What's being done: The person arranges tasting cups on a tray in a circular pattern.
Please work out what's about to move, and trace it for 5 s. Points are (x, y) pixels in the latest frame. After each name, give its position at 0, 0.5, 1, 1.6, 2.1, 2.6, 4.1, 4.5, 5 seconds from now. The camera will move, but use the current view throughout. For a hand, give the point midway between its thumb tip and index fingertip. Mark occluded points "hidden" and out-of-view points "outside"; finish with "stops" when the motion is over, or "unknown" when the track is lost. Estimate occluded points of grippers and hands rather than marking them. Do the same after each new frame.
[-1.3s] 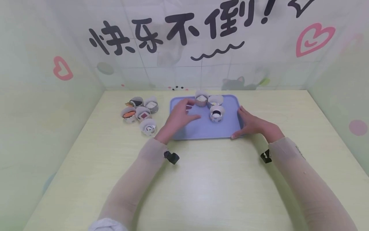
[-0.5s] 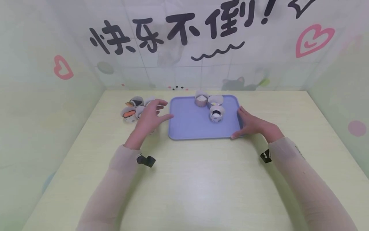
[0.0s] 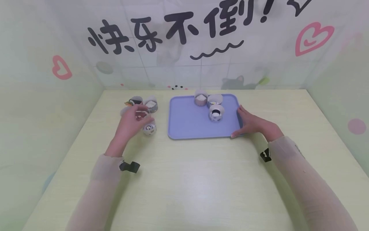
white cup with panda-patterned sushi: (149, 128) (149, 128) (148, 126) (150, 127) (157, 124) (171, 120) (208, 121) (211, 121) (211, 123)
left hand: (145, 114) (141, 119) (140, 122) (143, 125) (149, 121) (164, 119) (202, 119) (204, 118) (199, 115)

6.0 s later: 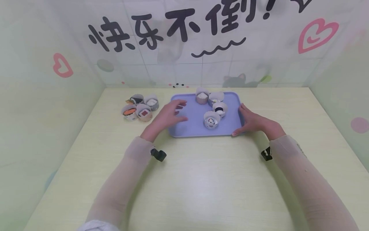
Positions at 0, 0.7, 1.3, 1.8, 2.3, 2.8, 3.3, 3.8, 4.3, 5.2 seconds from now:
cup with orange roe sushi: (130, 113) (129, 114) (129, 114) (129, 115) (126, 116) (126, 112) (141, 110) (152, 110) (167, 114) (196, 125)
left hand: (182, 109) (133, 102) (122, 112) (123, 113) (119, 113) (119, 110) (133, 108) (144, 109) (161, 112) (191, 123)

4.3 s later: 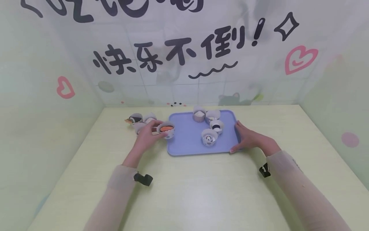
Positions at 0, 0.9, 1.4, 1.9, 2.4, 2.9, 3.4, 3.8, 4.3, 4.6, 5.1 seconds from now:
cup with orange roe sushi: (166, 130) (194, 141) stops
cup with red-centered square sushi: (138, 128) (138, 128) (138, 128) (138, 128) (138, 128) (138, 128) (142, 131) (141, 133) (149, 132) (157, 131) (172, 131)
left hand: (160, 128) (189, 138) (189, 138) (173, 132) (153, 126) (134, 126) (136, 128) (136, 129) (142, 128) (151, 128) (166, 127)

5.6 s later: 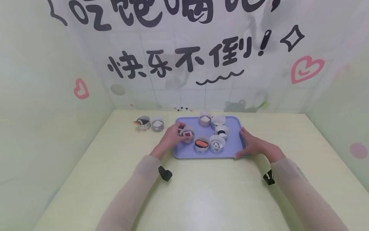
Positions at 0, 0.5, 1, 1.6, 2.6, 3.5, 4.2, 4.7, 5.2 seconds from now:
cup with seaweed hand roll: (144, 123) (144, 123) (144, 123) (144, 123) (144, 123) (144, 123) (144, 119) (150, 112) (180, 118)
left hand: (183, 132) (187, 133) (188, 133) (181, 124) (145, 108) (137, 122) (136, 117) (143, 110) (173, 115)

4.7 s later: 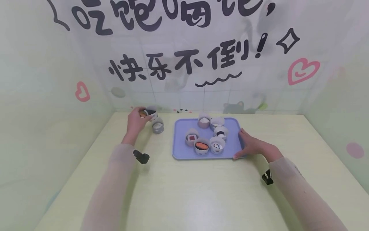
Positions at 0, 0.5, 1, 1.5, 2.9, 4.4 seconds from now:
cup with seaweed hand roll: (150, 114) (180, 119) (189, 128) stops
gray cup with white rice ball: (157, 126) (157, 126) (157, 126) (157, 126) (176, 118) (196, 123)
left hand: (143, 111) (173, 116) (184, 127) (179, 125) (172, 119) (191, 122)

